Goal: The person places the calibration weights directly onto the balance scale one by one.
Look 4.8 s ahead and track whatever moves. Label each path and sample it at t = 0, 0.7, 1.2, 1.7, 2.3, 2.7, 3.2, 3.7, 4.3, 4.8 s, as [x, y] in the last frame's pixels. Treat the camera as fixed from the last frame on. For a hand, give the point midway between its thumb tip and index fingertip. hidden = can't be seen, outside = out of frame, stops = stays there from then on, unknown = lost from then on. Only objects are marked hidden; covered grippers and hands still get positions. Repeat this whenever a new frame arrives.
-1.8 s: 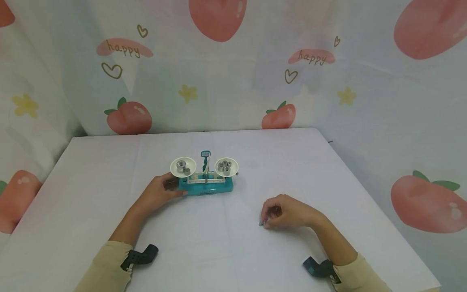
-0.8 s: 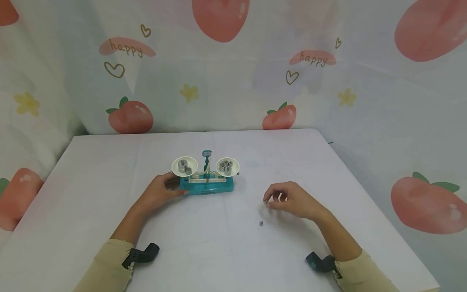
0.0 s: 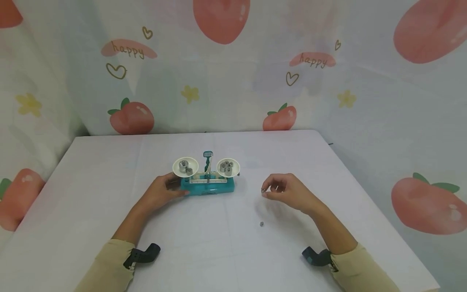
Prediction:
small silver calibration weight: [263, 192] [258, 183] [250, 174] [246, 168] [240, 167] [236, 166] [232, 166] stops
white plastic tweezers: [269, 189] [264, 181] [257, 173] [253, 167] [248, 166] [243, 165] [242, 164] [242, 164] [246, 169] [250, 178]
right hand: [271, 194] [265, 183] [259, 175] [254, 169] [249, 166] [245, 166] [243, 166] [243, 165] [249, 168] [253, 178]

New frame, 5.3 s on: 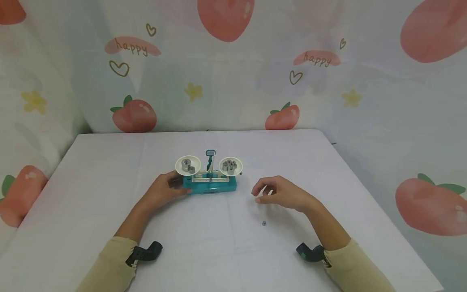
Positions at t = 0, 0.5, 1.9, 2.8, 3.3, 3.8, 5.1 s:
small silver calibration weight: [263, 223] [263, 223] [263, 223] [264, 224] [263, 225] [264, 221] [262, 200]
white plastic tweezers: [260, 194] [267, 210] [269, 218] [269, 219] [269, 219] [268, 217] [268, 196]
right hand: [263, 198] [270, 215] [271, 223] [271, 224] [271, 224] [272, 221] [271, 200]

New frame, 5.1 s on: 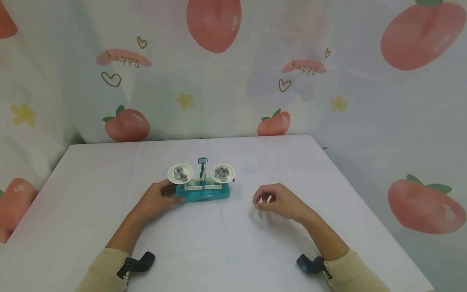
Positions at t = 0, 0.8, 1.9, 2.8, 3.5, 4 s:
small silver calibration weight: [255, 205] [249, 188] [232, 174] [228, 174] stops
white plastic tweezers: [260, 201] [256, 185] [240, 172] stops
right hand: [263, 205] [257, 188] [241, 174] stops

